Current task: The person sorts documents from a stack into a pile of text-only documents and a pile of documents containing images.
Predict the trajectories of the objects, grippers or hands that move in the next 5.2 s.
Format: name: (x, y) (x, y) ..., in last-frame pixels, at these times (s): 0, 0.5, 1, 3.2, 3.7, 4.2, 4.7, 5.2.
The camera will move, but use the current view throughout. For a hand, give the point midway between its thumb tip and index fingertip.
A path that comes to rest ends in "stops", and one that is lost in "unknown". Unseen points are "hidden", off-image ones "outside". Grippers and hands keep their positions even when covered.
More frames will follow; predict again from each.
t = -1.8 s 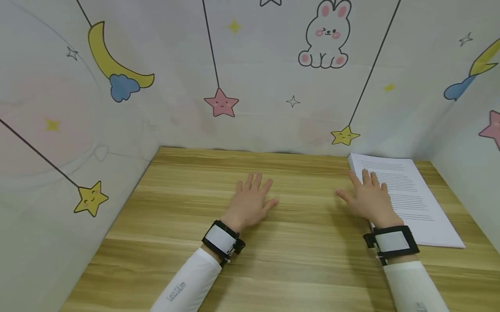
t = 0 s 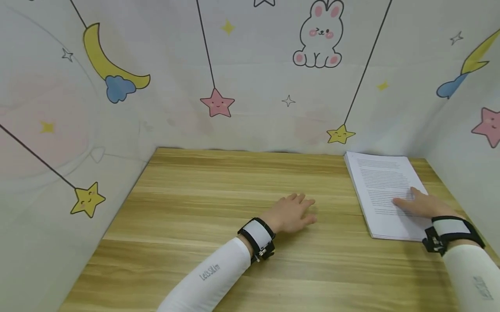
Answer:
printed text sheet: (394, 193) (389, 192) (374, 192) (342, 179) (307, 177) (283, 175) (258, 173) (238, 176)
right hand: (397, 194) (395, 194) (378, 196) unknown

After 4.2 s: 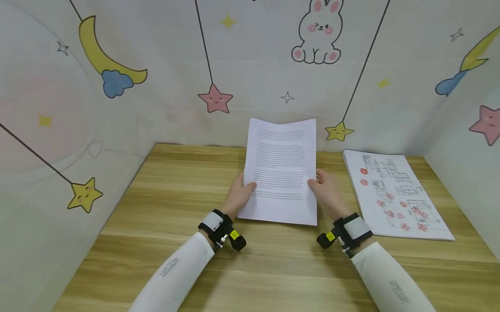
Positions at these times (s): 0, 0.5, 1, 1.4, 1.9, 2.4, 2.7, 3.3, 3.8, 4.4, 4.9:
printed text sheet: (280, 172) (255, 170) (236, 173) (224, 180) (216, 183) stops
left hand: (251, 177) (225, 174) (204, 176) (193, 181) (185, 184) (184, 184) (185, 184) (188, 181) (206, 173) (244, 171) (274, 172)
right hand: (305, 174) (278, 171) (259, 174) (248, 178) (238, 188) (240, 194) (241, 194) (241, 194) (263, 181) (302, 173) (323, 169)

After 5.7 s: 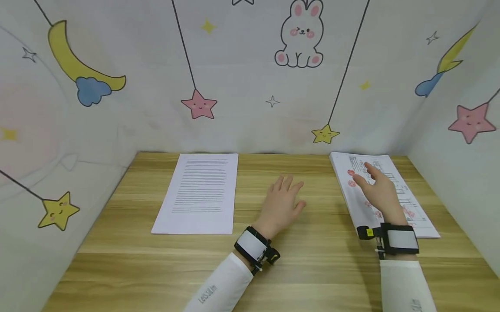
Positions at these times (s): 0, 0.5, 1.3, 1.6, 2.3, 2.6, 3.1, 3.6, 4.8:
drawing sheet with red stamps: (378, 192) (378, 192) (378, 192) (378, 191) (362, 190) (352, 189) (351, 189) (345, 187) (325, 179)
left hand: (298, 191) (312, 198) (318, 211) (320, 212) (321, 213) (323, 211) (319, 198) (316, 189) (292, 187)
right hand: (353, 168) (371, 173) (388, 191) (383, 194) (367, 194) (361, 192) (365, 188) (359, 186) (345, 172)

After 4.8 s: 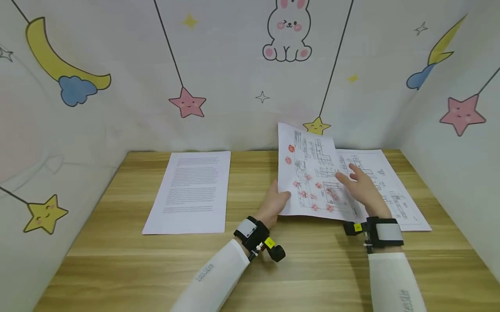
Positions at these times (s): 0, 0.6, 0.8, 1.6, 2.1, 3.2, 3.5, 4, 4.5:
drawing sheet with red stamps: (314, 176) (288, 171) (284, 174) (275, 187) stops
left hand: (284, 184) (258, 185) (255, 188) (248, 196) (248, 199) (244, 204) (244, 204) (245, 188) (267, 183)
right hand: (336, 168) (309, 169) (306, 173) (297, 182) (299, 181) (298, 186) (297, 187) (300, 181) (323, 169)

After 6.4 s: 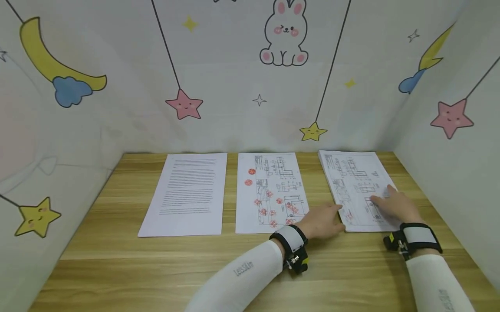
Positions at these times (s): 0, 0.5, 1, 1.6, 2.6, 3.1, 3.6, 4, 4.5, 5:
black-and-white technical drawing sheet: (364, 189) (360, 189) (358, 189) (357, 189) (352, 180) (327, 170) (304, 163) (284, 161) (266, 157) (247, 156)
left hand: (337, 214) (338, 208) (333, 197) (332, 201) (320, 200) (295, 192) (269, 186) (251, 183) (231, 181) (214, 178)
right hand: (376, 192) (369, 193) (365, 195) (359, 199) (375, 182) (359, 171) (330, 165) (313, 165) (288, 168) (271, 168)

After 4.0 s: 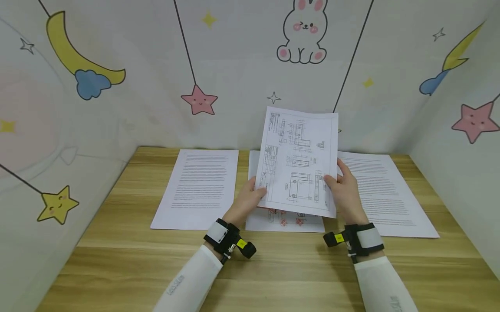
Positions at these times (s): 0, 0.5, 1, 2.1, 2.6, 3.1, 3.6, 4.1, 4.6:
black-and-white technical drawing sheet: (298, 160) (280, 156) (261, 154) (225, 162) (244, 166) (269, 174) (281, 183) (283, 187) (282, 188)
left hand: (262, 181) (243, 178) (226, 174) (190, 178) (212, 182) (238, 190) (253, 197) (253, 203) (248, 205)
right hand: (326, 165) (301, 167) (284, 166) (249, 174) (269, 173) (293, 178) (304, 185) (306, 193) (306, 195)

